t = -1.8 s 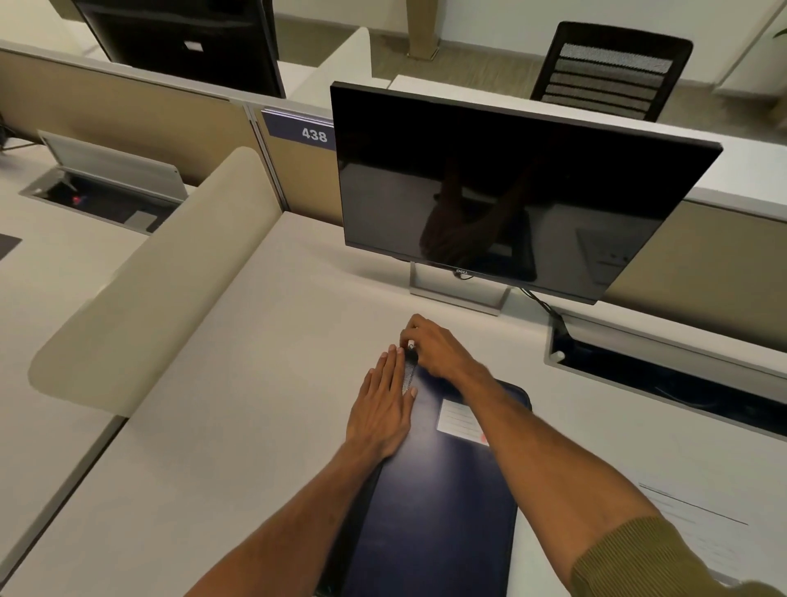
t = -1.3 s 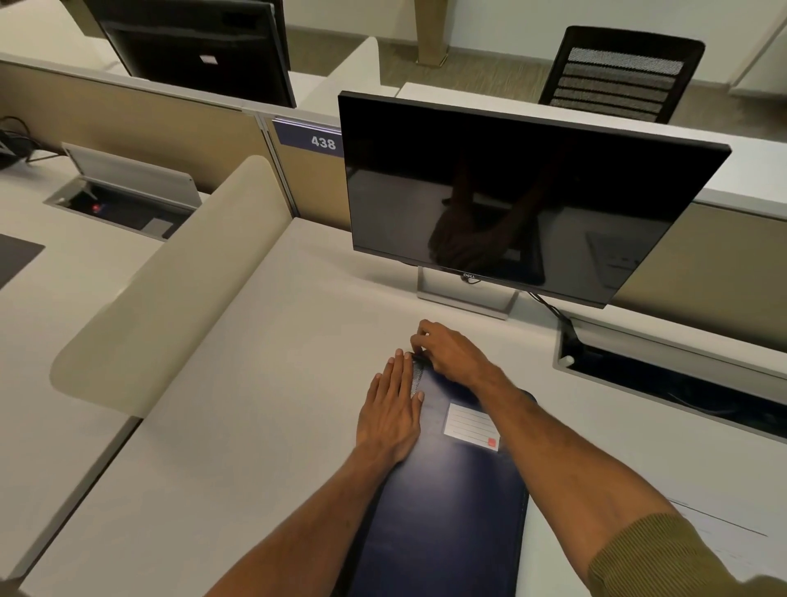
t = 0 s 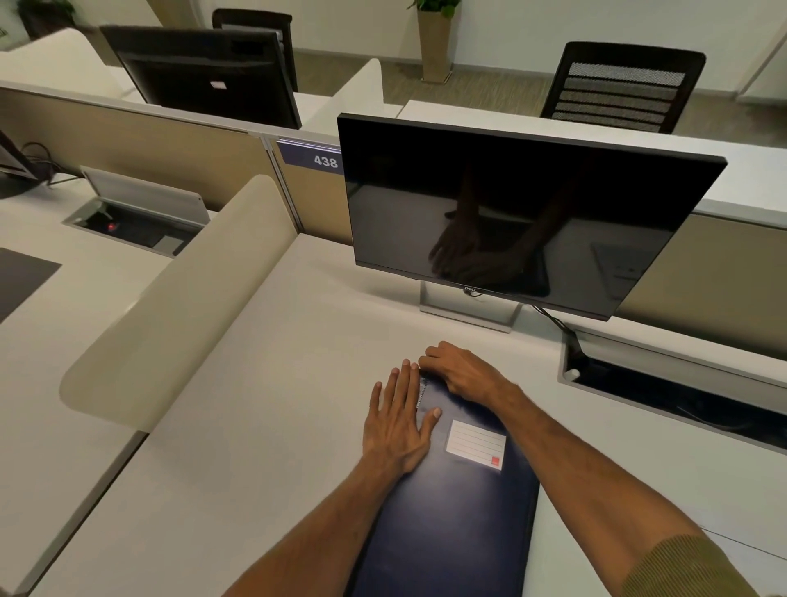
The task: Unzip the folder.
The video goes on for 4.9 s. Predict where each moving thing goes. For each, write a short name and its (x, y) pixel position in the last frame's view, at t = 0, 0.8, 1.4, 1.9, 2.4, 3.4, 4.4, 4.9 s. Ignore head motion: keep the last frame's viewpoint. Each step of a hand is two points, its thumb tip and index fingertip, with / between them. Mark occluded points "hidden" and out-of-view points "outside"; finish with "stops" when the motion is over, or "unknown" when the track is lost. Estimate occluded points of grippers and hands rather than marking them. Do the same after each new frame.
navy blue zip folder: (449, 511) (439, 513) (435, 512) (434, 521) (425, 518) (425, 524) (428, 527) (421, 539)
left hand: (435, 406)/(412, 365) (437, 406)/(429, 372) (430, 408)/(422, 375) (443, 416)/(426, 385) (425, 417)/(414, 388) (468, 432)/(471, 394) (522, 447)/(523, 432) (514, 452)/(518, 439)
right hand: (426, 372)/(424, 372) (445, 373)/(439, 370) (456, 386)/(455, 387) (456, 388)/(448, 389) (473, 399)/(471, 404) (556, 456)/(549, 461) (555, 464)/(549, 469) (544, 457)/(540, 457)

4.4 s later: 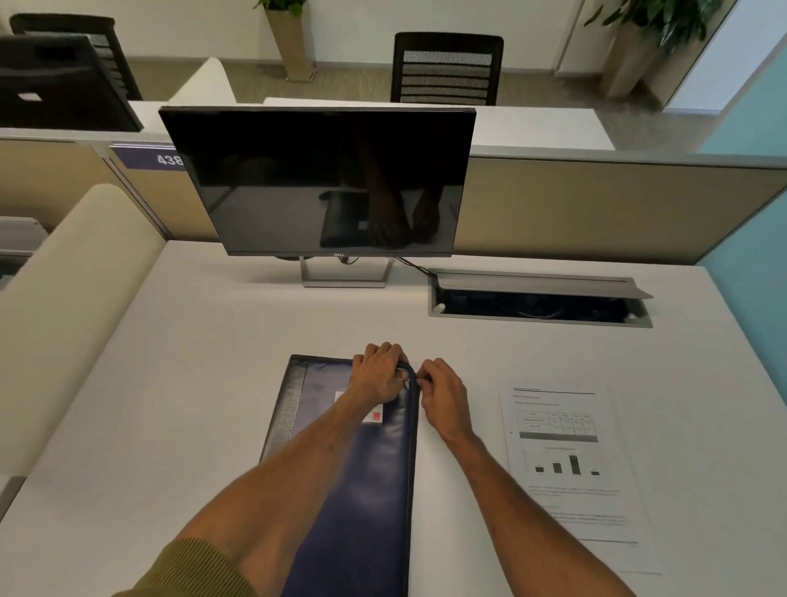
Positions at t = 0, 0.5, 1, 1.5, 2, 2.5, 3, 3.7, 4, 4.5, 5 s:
navy blue zip folder: (344, 468) (339, 480) (339, 478) (332, 483) (334, 491) (331, 499) (332, 497) (334, 494) (332, 495) (331, 496) (324, 506)
left hand: (401, 371)/(402, 361) (394, 376)/(397, 366) (390, 375)/(394, 365) (390, 373)/(391, 362) (393, 381)/(394, 368) (396, 500)/(419, 476) (404, 513)/(418, 485) (417, 551)/(431, 529) (414, 563)/(431, 534) (410, 564)/(429, 529) (299, 580)/(288, 499)
right hand: (426, 376)/(424, 381) (416, 372)/(415, 375) (422, 385)/(419, 391) (417, 443)/(413, 446) (421, 521)/(417, 525) (423, 515)/(419, 512) (427, 531)/(421, 533) (438, 584)/(437, 580) outside outside outside

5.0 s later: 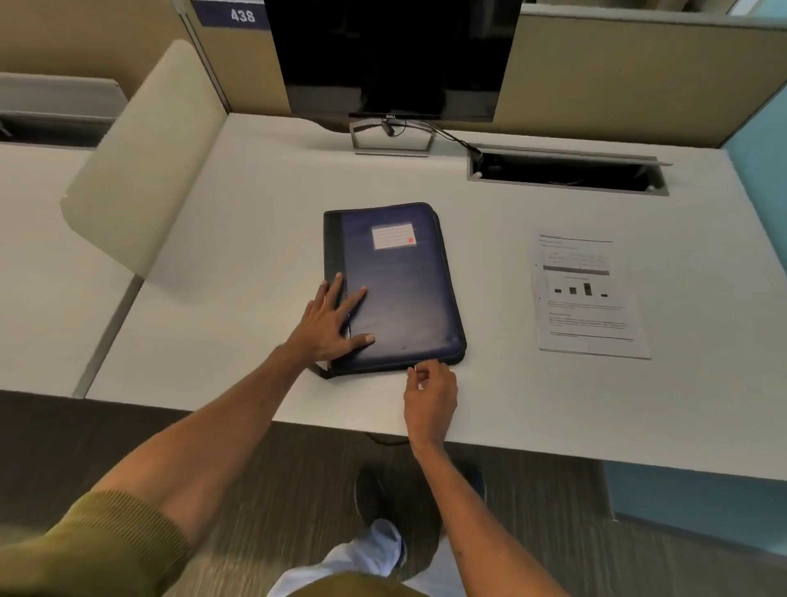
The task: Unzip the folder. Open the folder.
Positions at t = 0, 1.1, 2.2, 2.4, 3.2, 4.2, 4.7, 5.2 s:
navy blue zip folder: (391, 286) (391, 285) (394, 295) (396, 293) (409, 286) (424, 280) (423, 279) (444, 282)
left hand: (372, 333)/(361, 285) (374, 340)/(356, 289) (333, 382)/(320, 375) (334, 383)/(320, 376) (342, 364)/(333, 366) (348, 343)/(338, 330) (395, 312)/(372, 295) (406, 297)/(390, 290)
right hand: (412, 368)/(414, 371) (343, 383)/(345, 378) (340, 371)/(324, 339) (349, 380)/(319, 340) (361, 362)/(340, 330) (390, 343)/(386, 309) (477, 320)/(493, 307) (503, 291)/(508, 298)

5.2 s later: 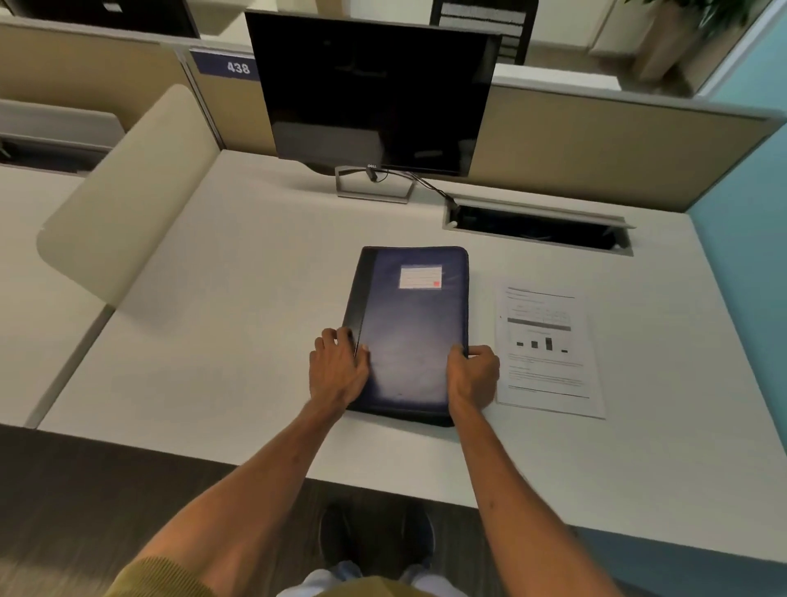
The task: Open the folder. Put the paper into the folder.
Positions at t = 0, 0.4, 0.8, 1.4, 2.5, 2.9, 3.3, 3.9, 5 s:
navy blue zip folder: (407, 330) (387, 321) (353, 325) (333, 320) stops
printed paper with bar chart: (545, 347) (545, 347) (545, 347) (545, 347) (545, 347) (545, 347) (545, 347) (542, 348) (572, 301)
left hand: (364, 346)/(350, 337) (376, 297)/(368, 293) (302, 234)/(321, 261) (225, 277)/(214, 266) (299, 311)/(288, 285) (410, 318)/(409, 294) (496, 328)/(494, 307) (518, 328)/(497, 320) (538, 287)/(551, 266)
right hand: (458, 345)/(464, 352) (426, 297)/(424, 315) (327, 268)/(323, 271) (307, 340)/(309, 315) (366, 350)/(386, 325) (454, 345)/(471, 327) (550, 342)/(565, 326) (587, 349)/(607, 349) (605, 317)/(619, 302)

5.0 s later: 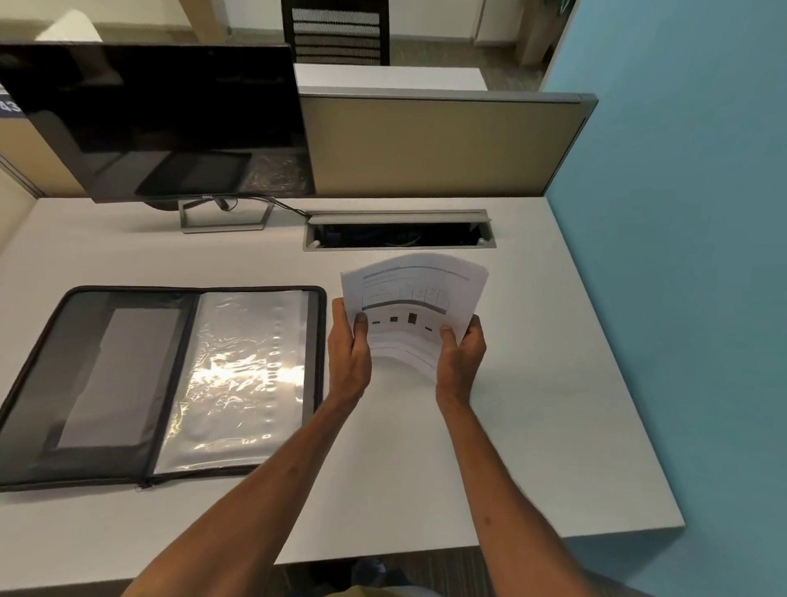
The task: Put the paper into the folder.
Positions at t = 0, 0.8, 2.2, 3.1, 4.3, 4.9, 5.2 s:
printed paper with bar chart: (408, 316) (314, 324) (288, 256) (297, 241) (259, 210) (262, 230) (267, 245)
left hand: (361, 311)/(360, 291) (261, 321)/(268, 318) (219, 313)/(220, 285) (226, 317)/(233, 296) (251, 322)/(263, 309) (252, 320)/(256, 314) (240, 316)/(242, 312)
right hand: (444, 327)/(454, 310) (353, 300)/(350, 314) (315, 254)/(315, 251) (323, 248)/(320, 239) (286, 229)/(283, 220) (288, 244)/(286, 237) (293, 253)/(291, 247)

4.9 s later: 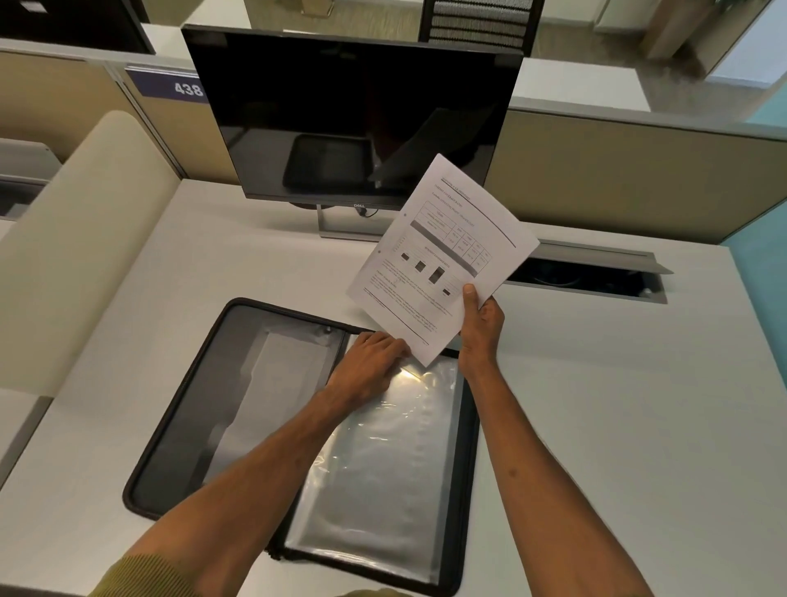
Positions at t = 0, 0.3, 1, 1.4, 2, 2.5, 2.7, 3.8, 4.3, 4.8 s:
printed paper with bar chart: (435, 265) (435, 280) (435, 298) (432, 308) (428, 287) (430, 285) (426, 291) (412, 323) (412, 325) (411, 336)
left hand: (406, 361)/(407, 352) (394, 353)/(393, 347) (387, 346)/(384, 343) (384, 347)/(381, 343) (368, 345)/(366, 338) (361, 341)/(361, 337) (357, 332)/(360, 330) (362, 315)/(361, 285) (399, 352)/(404, 335) (400, 350)/(407, 335)
right hand: (467, 287)/(465, 278) (468, 296)/(466, 288) (458, 302)/(459, 298) (451, 320)/(454, 313) (451, 305)/(455, 296) (454, 302)/(457, 292) (450, 305)/(451, 294) (459, 282)/(464, 275) (455, 277)/(461, 273) (456, 291)/(463, 278)

